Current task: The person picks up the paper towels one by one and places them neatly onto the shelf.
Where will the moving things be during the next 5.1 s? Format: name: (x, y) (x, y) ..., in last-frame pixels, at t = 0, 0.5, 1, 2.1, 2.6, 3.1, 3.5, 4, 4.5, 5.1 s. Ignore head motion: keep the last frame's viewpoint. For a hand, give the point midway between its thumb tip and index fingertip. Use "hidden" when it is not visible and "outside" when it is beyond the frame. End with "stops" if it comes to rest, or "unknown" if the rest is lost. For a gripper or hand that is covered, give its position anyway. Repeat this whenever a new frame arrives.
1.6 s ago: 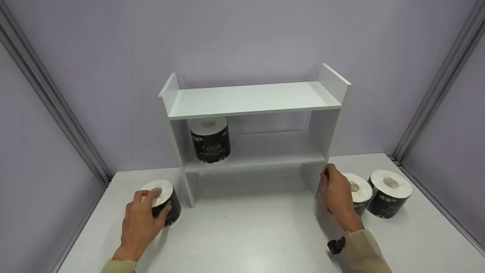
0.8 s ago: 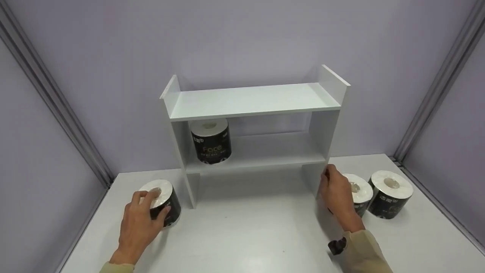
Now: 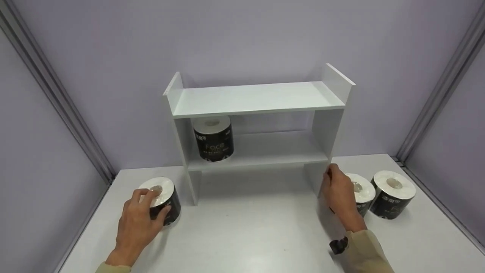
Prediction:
paper roll in black wrapper: (160, 201) (163, 202) (166, 202) (169, 203) (172, 203) (174, 205) (179, 204) (184, 203) (188, 202) (191, 201)
left hand: (167, 198) (170, 200) (174, 199) (177, 201) (179, 203) (182, 204) (187, 202) (193, 202) (196, 201) (200, 200)

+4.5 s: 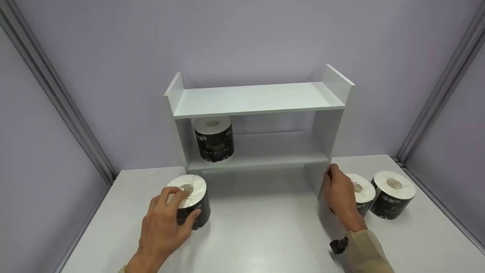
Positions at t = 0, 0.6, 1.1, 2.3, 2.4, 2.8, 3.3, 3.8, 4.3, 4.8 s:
paper roll in black wrapper: (189, 202) (192, 201) (195, 200) (201, 196) (202, 195) (202, 192) (200, 189) (201, 187) (201, 183) (200, 181)
left hand: (197, 201) (201, 200) (204, 200) (210, 195) (210, 194) (211, 191) (209, 188) (209, 185) (210, 183) (209, 180)

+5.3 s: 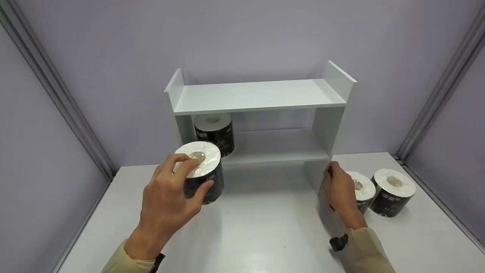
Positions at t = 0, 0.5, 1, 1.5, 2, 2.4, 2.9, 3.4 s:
paper roll in black wrapper: (199, 173) (201, 170) (200, 167) (199, 164) (196, 160) (197, 161) (197, 162) (193, 158)
left hand: (208, 172) (209, 169) (209, 166) (209, 163) (206, 160) (206, 161) (205, 162) (202, 159)
right hand: (325, 169) (324, 169) (325, 169) (325, 169) (325, 169) (325, 168) (328, 161) (328, 160)

